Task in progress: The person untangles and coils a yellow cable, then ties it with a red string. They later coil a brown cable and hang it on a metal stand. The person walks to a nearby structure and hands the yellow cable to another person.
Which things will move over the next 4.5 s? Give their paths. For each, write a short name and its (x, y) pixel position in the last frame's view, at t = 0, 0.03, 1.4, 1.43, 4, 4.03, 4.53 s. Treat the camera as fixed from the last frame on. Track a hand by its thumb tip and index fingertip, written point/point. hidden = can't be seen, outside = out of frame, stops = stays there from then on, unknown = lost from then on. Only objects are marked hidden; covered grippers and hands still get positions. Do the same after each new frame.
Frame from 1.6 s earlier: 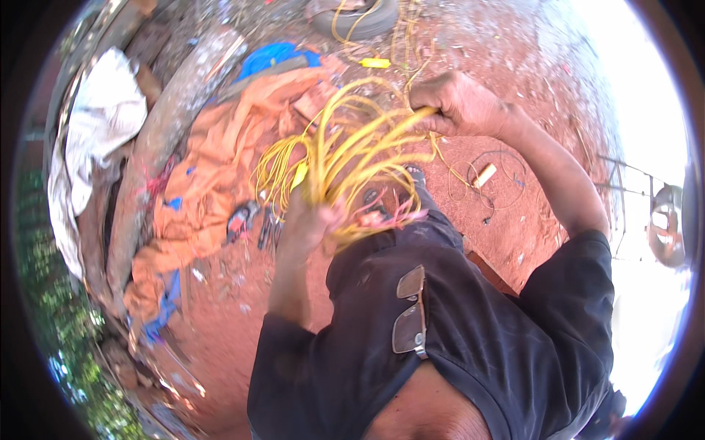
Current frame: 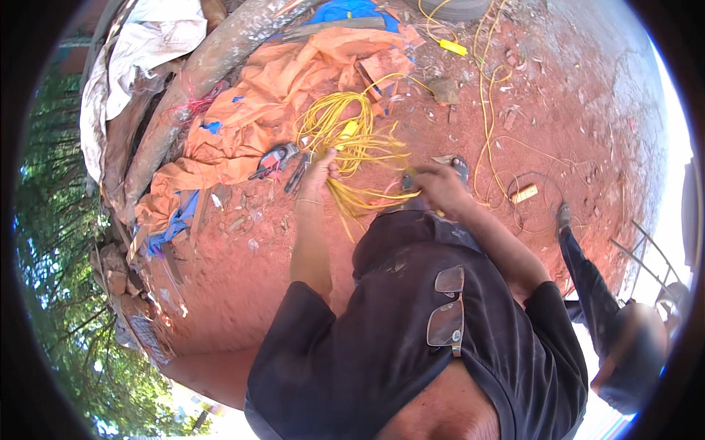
yellow extension cable with power strip: (355, 176) (364, 176) (186, 135) (180, 140) (246, 159) (253, 161) (392, 156)
left hand: (329, 144)/(330, 155) (342, 146)/(342, 157) (114, 139)/(118, 138) (111, 139)/(115, 137) (215, 114)/(217, 122) (227, 114)/(229, 122) (377, 129)/(380, 141)
right hand: (424, 179)/(417, 172) (410, 187)/(403, 181) (559, 310)/(563, 313) (565, 319)/(569, 322) (575, 223)/(573, 232) (566, 212)/(561, 220) (431, 201)/(418, 205)

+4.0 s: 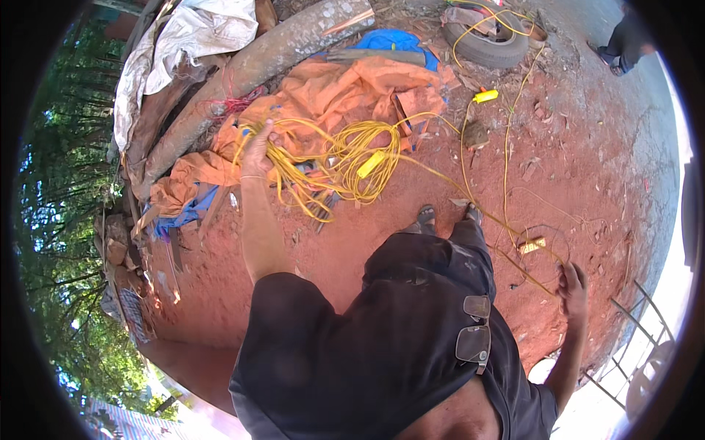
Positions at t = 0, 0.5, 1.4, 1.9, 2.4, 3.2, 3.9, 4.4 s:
yellow extension cable with power strip: (289, 170) (416, 191) (310, 129) (249, 160) (315, 195) (479, 110) (529, 145) (525, 190)
left hand: (269, 121)/(269, 129) (405, 163)/(407, 175) (216, 106)/(224, 121) (133, 149)/(138, 155) (221, 159)/(225, 169) (461, 82)/(454, 86) (532, 170)/(522, 171) (526, 198)/(520, 203)
right hand: (567, 264)/(562, 271) (446, 236)/(433, 238) (516, 286)/(524, 286) (569, 290)/(573, 300) (544, 256)/(540, 262) (560, 224)/(558, 228) (514, 231)/(509, 219) (492, 226)/(492, 225)

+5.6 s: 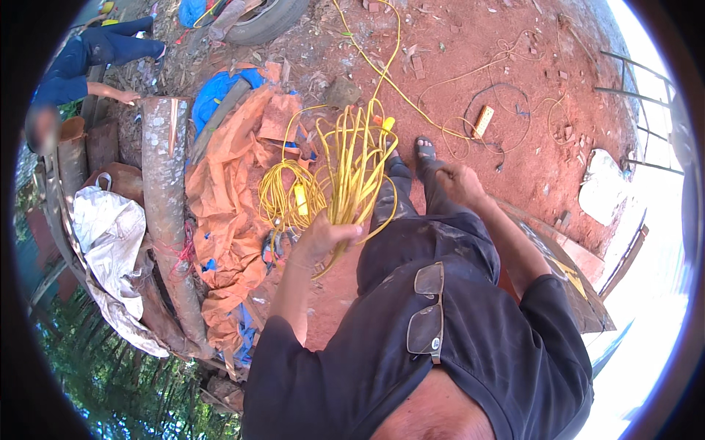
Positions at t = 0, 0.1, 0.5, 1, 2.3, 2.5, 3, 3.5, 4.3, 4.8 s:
yellow extension cable with power strip: (352, 176) (332, 189) (281, 313) (324, 321) (370, 206) (369, 202) (383, 196) (362, 188) (300, 214) (304, 220)
yellow cable with orange plug: (394, 49) (394, 49) (357, 49) (344, 47) (382, 65) (381, 67) (364, 73) (364, 45) stops
left hand: (358, 229)/(359, 220) (336, 254)/(337, 240) (317, 437)/(300, 413) (328, 438)/(310, 423) (382, 230)/(380, 230) (388, 225)/(386, 226) (401, 222)/(397, 219) (377, 222)/(377, 219) (310, 258)/(307, 244) (306, 253)/(311, 247)
right hand: (439, 174)/(439, 173) (436, 161)/(435, 162) (357, 147)/(355, 144) (407, 180)/(406, 176) (404, 120)/(413, 120) (404, 119)/(411, 119) (401, 138)/(411, 136) (455, 123)/(452, 105) (364, 138)/(358, 130) (359, 131)/(364, 120)

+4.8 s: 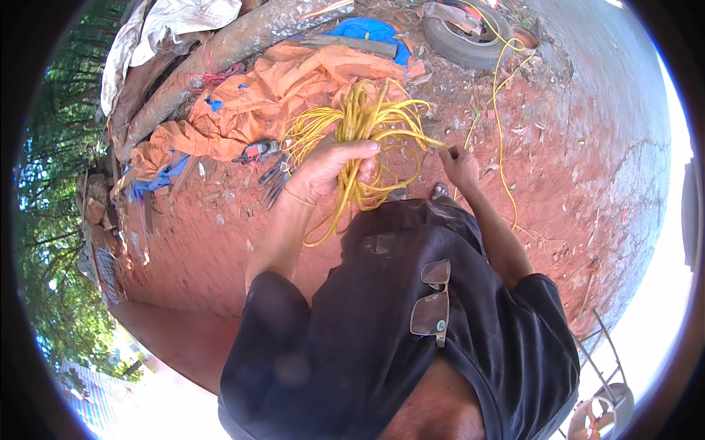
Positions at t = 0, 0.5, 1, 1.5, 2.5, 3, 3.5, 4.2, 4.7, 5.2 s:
yellow extension cable with power strip: (363, 143) (380, 126) (344, 61) (323, 48) (365, 85) (385, 83) (382, 90) (387, 95) (386, 101) (390, 99)
left hand: (376, 146)/(376, 149) (391, 89)/(395, 95) (355, 33)/(366, 44) (283, 16)/(300, 17) (351, 45)/(359, 54) (367, 46)/(372, 54) (377, 55)/(379, 64) (386, 56)/(389, 73) (388, 68)/(395, 81) (405, 79)/(408, 95)
right hand: (441, 152)/(448, 152) (412, 156)/(411, 146) (380, 111)/(393, 96) (414, 72)/(418, 49) (433, 109)/(441, 118) (416, 118)/(416, 112) (413, 134)/(418, 131) (417, 150)/(419, 141) (449, 136)/(444, 114) (475, 153)/(470, 151)

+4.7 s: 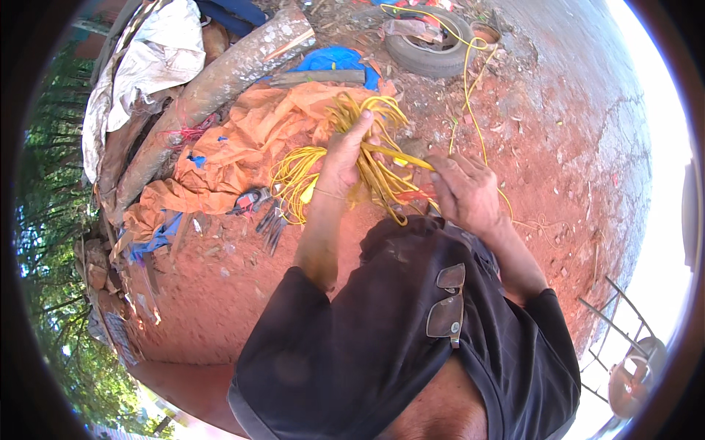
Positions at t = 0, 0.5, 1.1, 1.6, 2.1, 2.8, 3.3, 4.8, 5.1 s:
yellow extension cable with power strip: (374, 154) (379, 152) (380, 151) (412, 142) (445, 137) (462, 172) (464, 167) (439, 187) (435, 180)
left hand: (370, 117)/(378, 128) (388, 126)/(393, 139) (392, 123)/(407, 146) (433, 109)/(431, 130) (478, 116)/(457, 134) (488, 209)/(477, 187) (490, 197)/(476, 166) (463, 188)/(449, 172) (437, 158)/(437, 167)
right hand: (441, 179)/(433, 161) (468, 194)/(464, 193) (554, 221)/(548, 225) (521, 217)/(519, 217) (444, 176)/(438, 164) (454, 157)/(443, 145) (464, 156)/(449, 149) (412, 159)/(428, 151) (399, 130)/(404, 129)

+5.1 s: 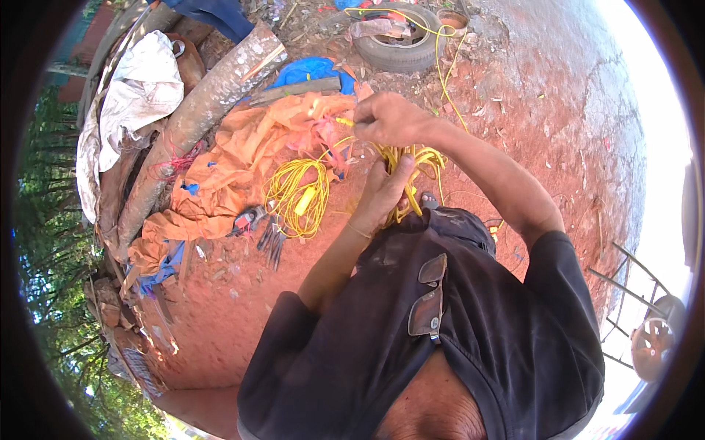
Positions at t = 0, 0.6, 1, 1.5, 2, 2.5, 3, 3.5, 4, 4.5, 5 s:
yellow extension cable with power strip: (405, 174) (393, 158) (397, 156) (403, 154) (405, 146) (401, 142) (400, 149) (401, 148) (400, 155) (398, 172) (399, 165)
left hand: (402, 152)/(407, 160) (393, 161)/(395, 145) (406, 163)/(401, 146) (432, 154)/(424, 150) (428, 151)/(425, 154) (422, 144)/(424, 151) (409, 150)/(407, 147) (423, 162)/(420, 154) (391, 142)/(410, 156) (382, 155)/(399, 167) (393, 156)/(402, 169)
right hand: (360, 131)/(366, 129) (440, 140)/(405, 149) (447, 153)/(429, 142) (425, 146)/(419, 139) (433, 170)/(433, 132) (436, 167)/(425, 143) (430, 160)/(424, 150) (429, 151)/(430, 148) (429, 165)/(433, 146) (419, 187)/(405, 168) (425, 175)/(450, 167)

